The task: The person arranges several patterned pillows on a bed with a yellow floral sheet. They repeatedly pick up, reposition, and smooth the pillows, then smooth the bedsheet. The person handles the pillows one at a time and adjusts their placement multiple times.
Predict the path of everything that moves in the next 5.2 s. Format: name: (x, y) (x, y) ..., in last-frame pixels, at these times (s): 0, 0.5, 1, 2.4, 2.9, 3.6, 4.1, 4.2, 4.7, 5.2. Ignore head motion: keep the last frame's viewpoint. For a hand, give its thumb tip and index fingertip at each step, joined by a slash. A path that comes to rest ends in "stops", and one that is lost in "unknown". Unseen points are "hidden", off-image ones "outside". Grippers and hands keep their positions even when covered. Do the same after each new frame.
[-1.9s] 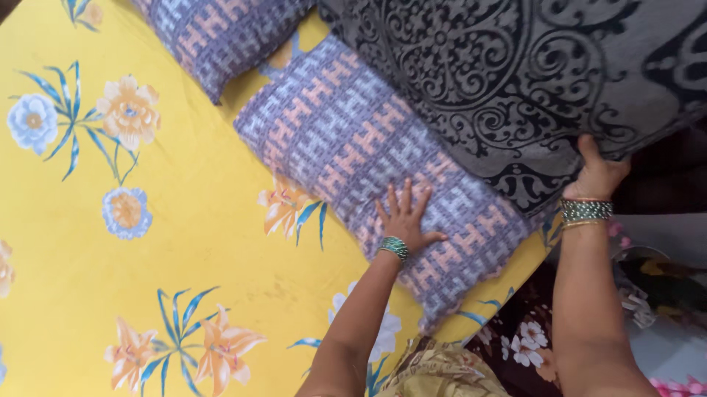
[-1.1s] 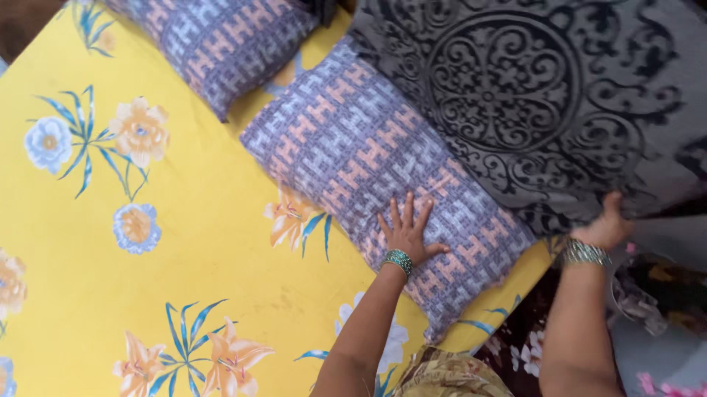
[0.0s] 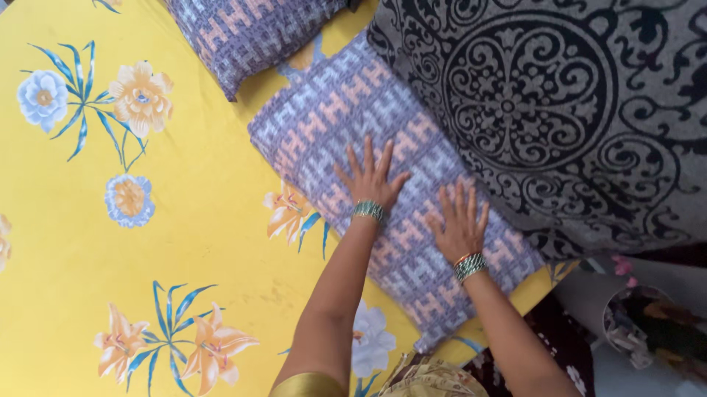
purple H-patterned pillow: (389, 190) (390, 188) (394, 189) (402, 183) stops
purple H-patterned pillow: (245, 22) (245, 22) (245, 22) (245, 22) (245, 22) (245, 22) outside outside (246, 0) outside
left hand: (408, 177)/(389, 145) (399, 174)/(380, 142) (362, 141)/(334, 117) (338, 370)/(327, 351) (317, 250)/(283, 236) (328, 211)/(283, 188) (329, 208)/(285, 187) stops
right hand: (430, 214)/(444, 184) (430, 219)/(442, 191) (430, 216)/(441, 189) (399, 271)/(399, 243) (388, 236)/(392, 207) (332, 28)/(335, 23) (331, 2)/(338, 9) (339, 0)/(347, 9) (376, 20)/(389, 17) outside

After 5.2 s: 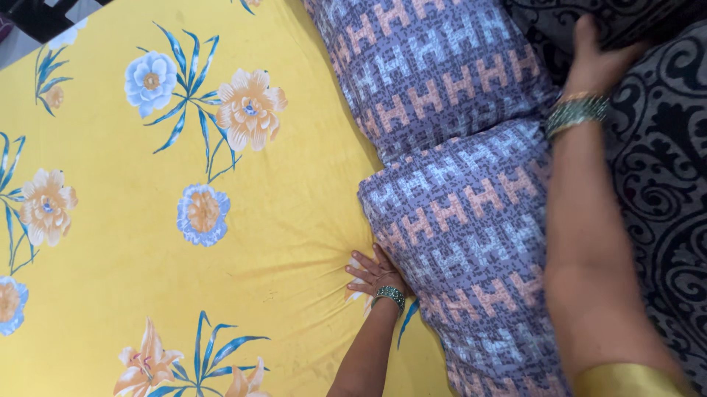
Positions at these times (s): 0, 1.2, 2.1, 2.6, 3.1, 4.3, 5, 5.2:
grey cushion with black medallion: (602, 17) (571, 25) (562, 11) (588, 17) (576, 27) (579, 36) hidden hidden
left hand: (408, 277)/(371, 244) (408, 276)/(371, 242) (400, 275)/(375, 243) (393, 270)/(371, 237) (402, 274)/(372, 243) (392, 274)/(373, 245) (414, 284)/(370, 241) (411, 283)/(367, 241)
right hand: (589, 32)/(656, 29) (633, 18)/(624, 24) (610, 34)/(592, 25) (588, 43)/(659, 8) (569, 69)/(599, 71) (432, 49)/(432, 24) (500, 330)/(520, 298) (494, 317)/(508, 294)

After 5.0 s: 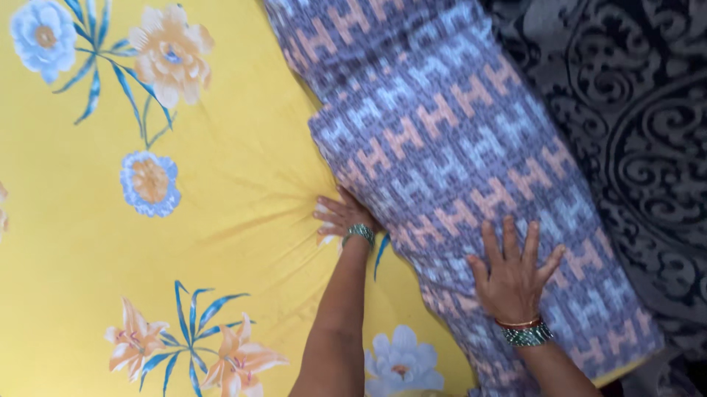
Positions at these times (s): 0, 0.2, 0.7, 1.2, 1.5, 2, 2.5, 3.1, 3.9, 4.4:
left hand: (384, 219)/(334, 184) (381, 219)/(330, 184) (358, 354)/(320, 312) outside outside outside outside/(318, 376) outside stops
right hand: (465, 248)/(482, 213) (462, 237)/(473, 212) (462, 293)/(471, 264) outside outside outside (382, 364)/(379, 338) (391, 322)/(398, 300) (277, 273)/(278, 256) (276, 274)/(277, 249)

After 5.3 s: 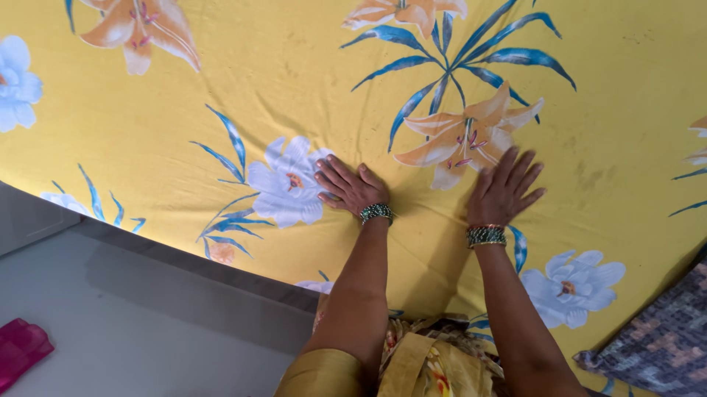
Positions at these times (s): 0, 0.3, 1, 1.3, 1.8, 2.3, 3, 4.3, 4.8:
left hand: (361, 164)/(328, 157) (388, 169)/(364, 149) (167, 110)/(123, 100) (157, 129)/(118, 121) (159, 131)/(120, 124) (165, 130)/(127, 123) (166, 128)/(129, 121) (164, 132)/(122, 125) (379, 183)/(377, 156)
right hand: (484, 169)/(513, 149) (480, 176)/(505, 153) (479, 171)/(508, 150) (477, 172)/(506, 152) (503, 129)/(525, 113) (237, 79)/(241, 42) (394, 176)/(418, 155) (415, 253)/(441, 251) (480, 276)/(497, 279)

